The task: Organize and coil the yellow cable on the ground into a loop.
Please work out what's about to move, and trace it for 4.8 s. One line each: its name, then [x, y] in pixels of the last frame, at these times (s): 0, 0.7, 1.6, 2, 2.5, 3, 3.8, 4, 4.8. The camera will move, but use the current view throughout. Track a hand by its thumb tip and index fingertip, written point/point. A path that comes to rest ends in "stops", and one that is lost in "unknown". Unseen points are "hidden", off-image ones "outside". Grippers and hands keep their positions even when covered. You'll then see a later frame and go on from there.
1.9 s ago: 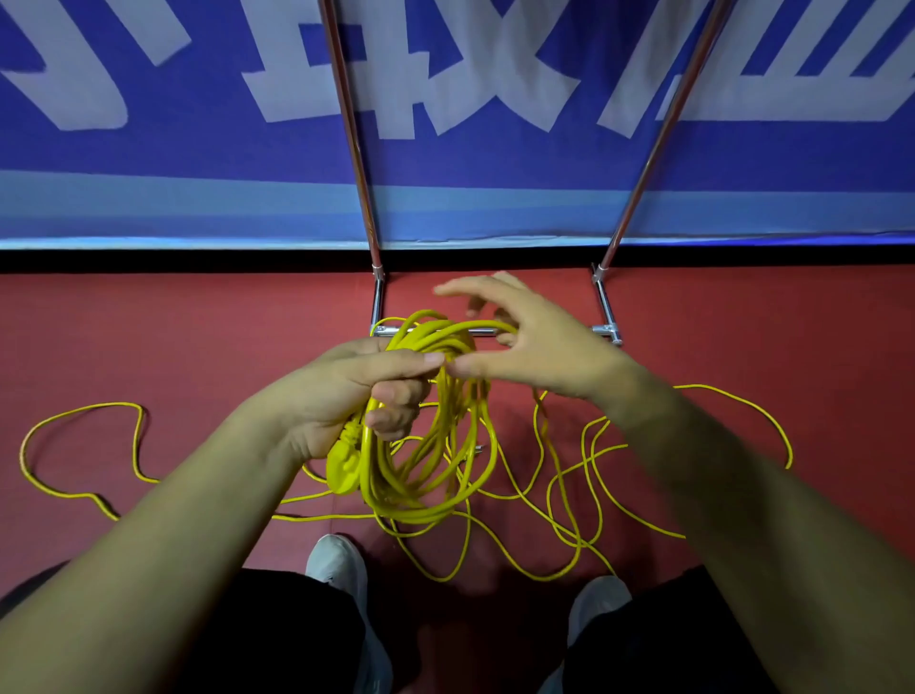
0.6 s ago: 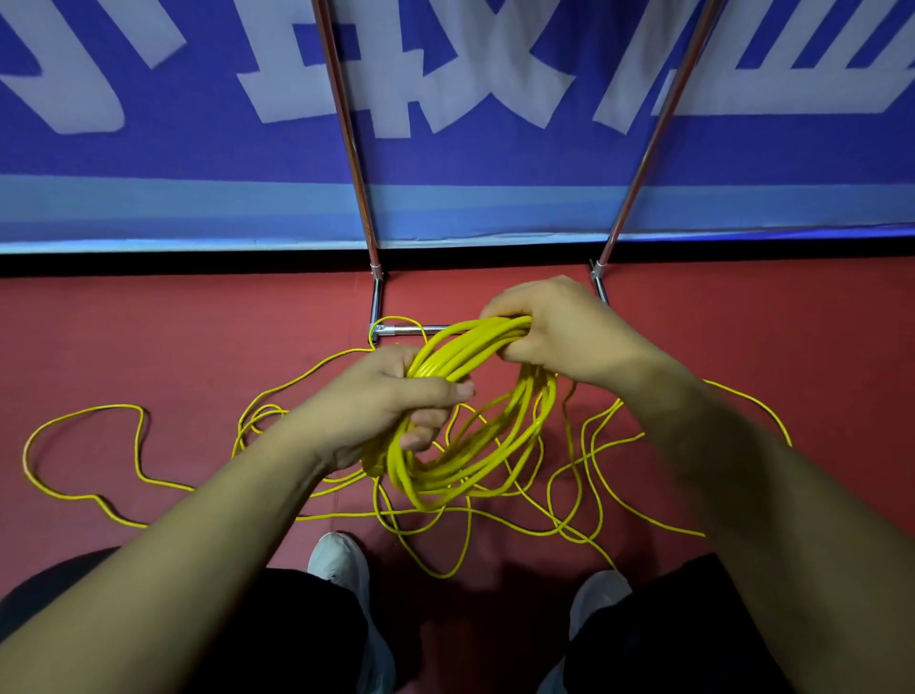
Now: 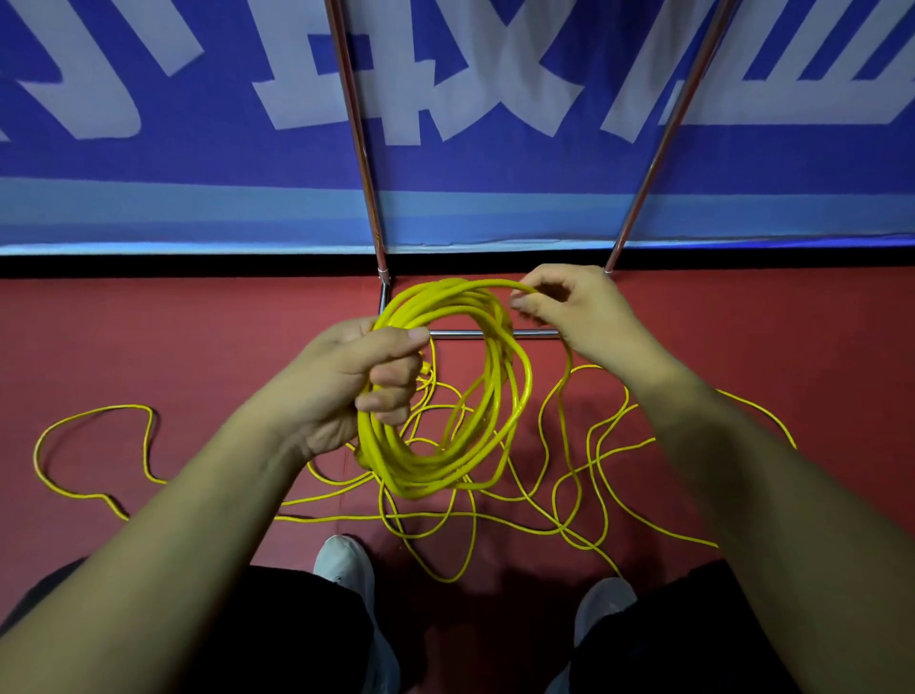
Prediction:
yellow extension cable: [443, 386] [346, 321] [402, 357] [397, 380] [392, 357] [421, 402] [401, 385] [409, 396] [442, 418]
left hand: [441, 347]/[406, 355] [333, 264]/[329, 274] [406, 308]/[391, 319] [414, 341]/[427, 361] [388, 305]/[388, 314] [431, 346]/[438, 367] [399, 316]/[407, 343] [405, 325]/[409, 350] [453, 368]/[408, 383]
right hand: [513, 303]/[515, 307] [489, 356]/[493, 366] [520, 361]/[522, 360] [485, 327]/[479, 335] [521, 362]/[525, 367] [460, 329]/[456, 329] [504, 304]/[498, 310] [483, 329]/[474, 330] [478, 362]/[474, 318]

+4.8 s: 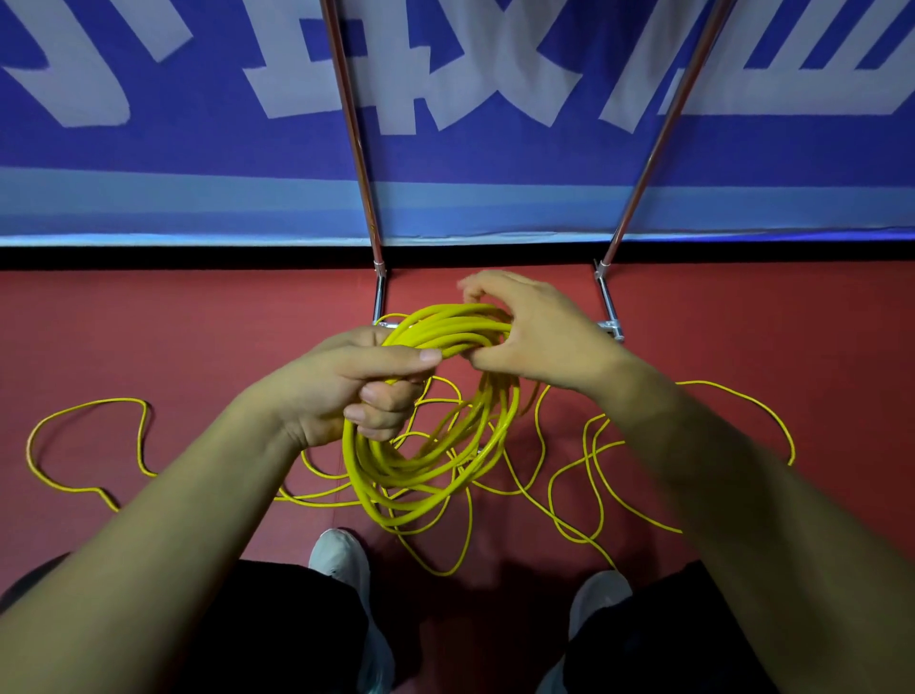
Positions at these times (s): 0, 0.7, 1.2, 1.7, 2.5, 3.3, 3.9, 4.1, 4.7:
yellow extension cable: [433, 412] [456, 390] [453, 374] [378, 324] [309, 311] [375, 340] [347, 362] [402, 390] [383, 373]
left hand: [443, 361]/[397, 376] [412, 376]/[403, 365] [424, 351]/[412, 349] [346, 283]/[336, 276] [304, 242]/[292, 256] [355, 250]/[350, 277] [392, 294]/[386, 319] [423, 311]/[434, 347] [383, 290]/[394, 322]
right hand: [470, 355]/[466, 310] [518, 332]/[532, 335] [502, 321]/[504, 321] [507, 333]/[509, 339] [484, 351]/[493, 360] [545, 323]/[540, 329] [452, 390]/[444, 393] [448, 328]/[447, 323] [507, 305]/[513, 307]

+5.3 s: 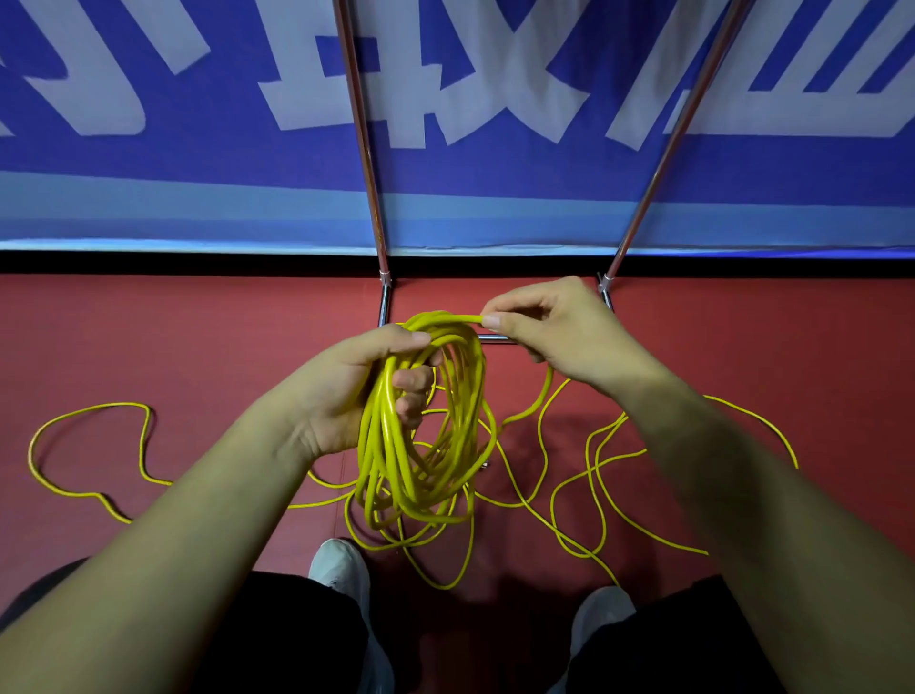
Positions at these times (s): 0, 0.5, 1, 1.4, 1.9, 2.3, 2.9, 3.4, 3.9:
yellow extension cable: [425, 419] [451, 419] [423, 369] [369, 334] [368, 355] [420, 390] [356, 350] [393, 384] [438, 404]
left hand: [435, 365]/[438, 358] [456, 357]/[433, 370] [395, 304]/[375, 318] [323, 266]/[307, 287] [359, 277]/[356, 297] [463, 360]/[461, 373] [374, 295]/[367, 312] [420, 346]/[415, 355] [453, 342]/[447, 366]
right hand: [489, 316]/[482, 323] [457, 358]/[460, 286] [511, 339]/[520, 332] [535, 360]/[541, 365] [529, 369]/[539, 375] [475, 405]/[479, 422] [560, 340]/[556, 344] [506, 357]/[502, 374] [522, 328]/[501, 322]

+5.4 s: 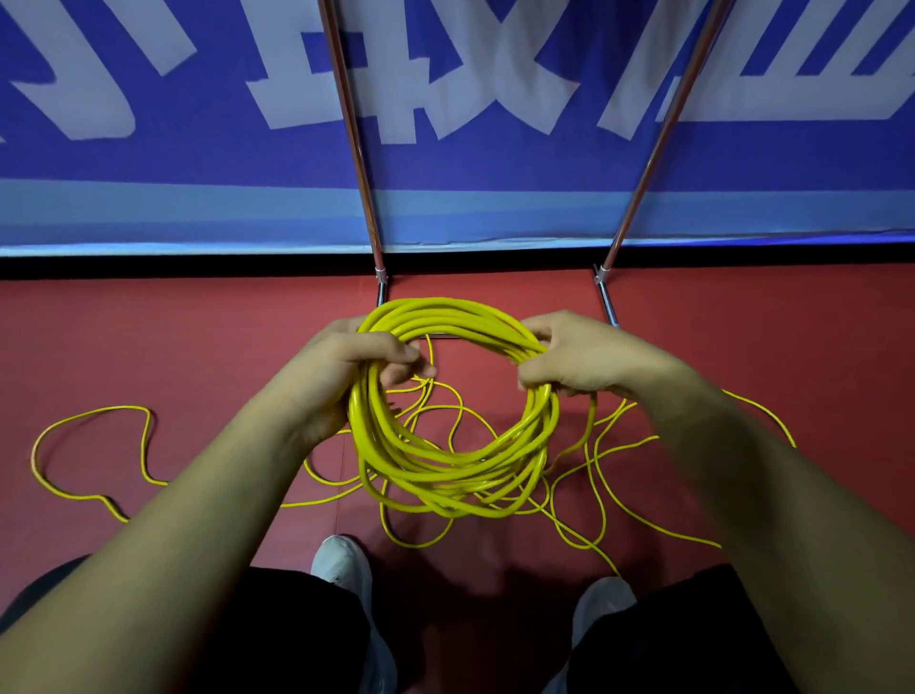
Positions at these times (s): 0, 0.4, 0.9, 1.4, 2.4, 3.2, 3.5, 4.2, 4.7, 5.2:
yellow extension cable: [453, 406] [439, 381] [343, 324] [405, 381] [397, 369] [419, 402] [433, 409] [436, 411] [453, 448] [453, 431]
left hand: [414, 359]/[415, 355] [418, 336]/[391, 332] [323, 276]/[314, 280] [437, 360]/[445, 354] [420, 339]/[425, 330] [435, 351]/[429, 373] [443, 347]/[434, 372] [445, 359]/[448, 387] [476, 415]/[453, 405] [436, 414]/[418, 403]
right hand: [526, 376]/[521, 369] [508, 365]/[505, 345] [535, 379]/[539, 377] [460, 367]/[461, 384] [468, 381]/[467, 397] [502, 335]/[487, 342] [499, 322]/[497, 328] [495, 342]/[487, 352] [478, 386]/[459, 341] [495, 387]/[502, 377]

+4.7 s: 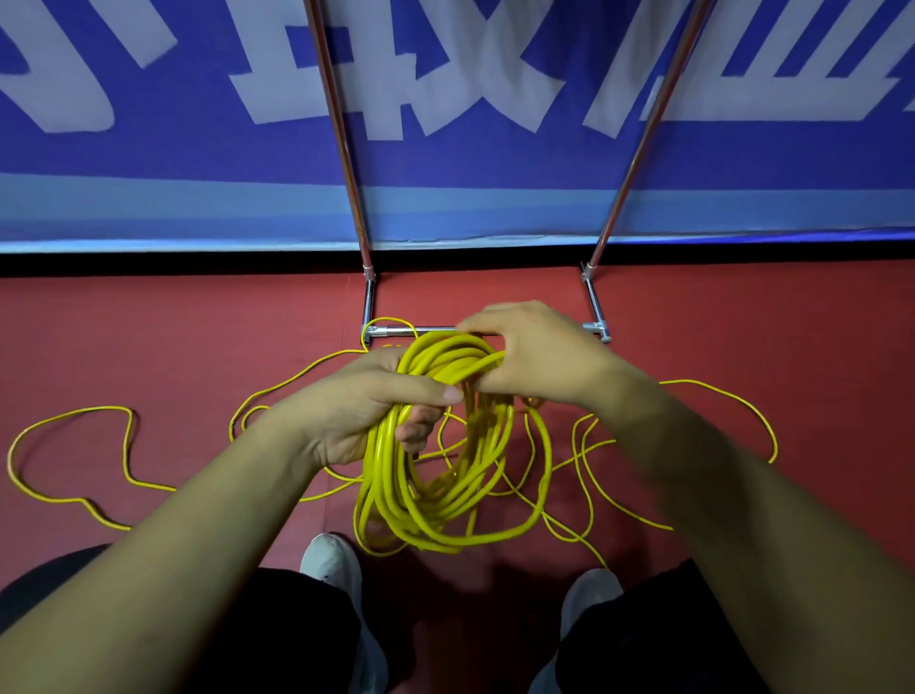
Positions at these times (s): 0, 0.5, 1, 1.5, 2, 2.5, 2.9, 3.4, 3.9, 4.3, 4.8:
yellow extension cable: [440, 441] [440, 425] [466, 404] [468, 397] [466, 390] [444, 384] [361, 330] [336, 352] [350, 367] [413, 382] [361, 357]
left hand: [463, 408]/[440, 398] [424, 407]/[406, 396] [424, 372]/[426, 315] [439, 367]/[426, 383] [454, 402]/[476, 369] [432, 353]/[439, 337] [335, 268]/[330, 274] [356, 308]/[354, 316] [388, 331]/[394, 341] [425, 336]/[411, 340] [380, 320]/[389, 331]
right hand: [466, 380]/[446, 335] [483, 381]/[489, 371] [513, 347]/[529, 352] [508, 350]/[512, 348] [494, 334]/[509, 330] [489, 334]/[490, 317] [508, 380]/[509, 387] [485, 369]/[481, 379] [451, 425]/[454, 441] [481, 376]/[498, 385] [484, 333]/[483, 330]

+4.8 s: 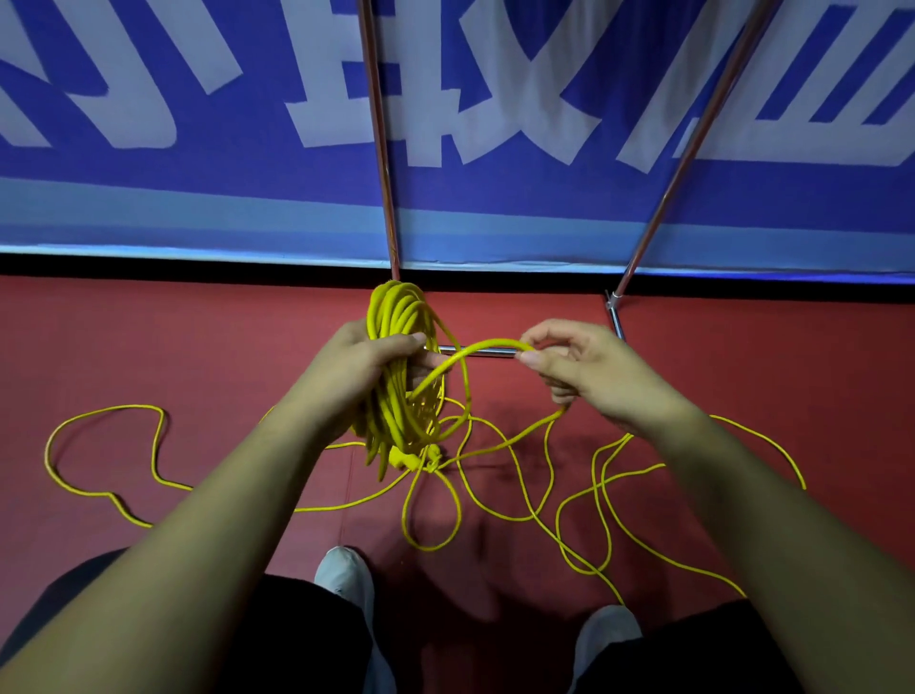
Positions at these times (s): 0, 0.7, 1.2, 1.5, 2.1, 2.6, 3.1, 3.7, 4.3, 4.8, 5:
yellow extension cable: [403, 375] [376, 368] [412, 366] [407, 340] [458, 375] [467, 377] [454, 400] [405, 336] [420, 378] [473, 414] [440, 398]
left hand: [424, 341]/[430, 352] [407, 345]/[392, 360] [428, 327]/[419, 354] [434, 287]/[422, 313] [461, 345]/[425, 354] [482, 349]/[455, 363] [478, 376]/[451, 378] [385, 282]/[364, 297] [452, 350]/[446, 369] [492, 352]/[488, 379] [472, 343]/[465, 368]
right hand: [522, 359]/[523, 357] [546, 373]/[542, 377] [623, 119]/[612, 140] [613, 259]/[627, 278] [596, 378]/[624, 314] [519, 353]/[535, 336] [548, 341]/[552, 336] [539, 438]/[546, 447] [503, 453]/[483, 459] [528, 395]/[546, 395] [561, 372]/[559, 379]

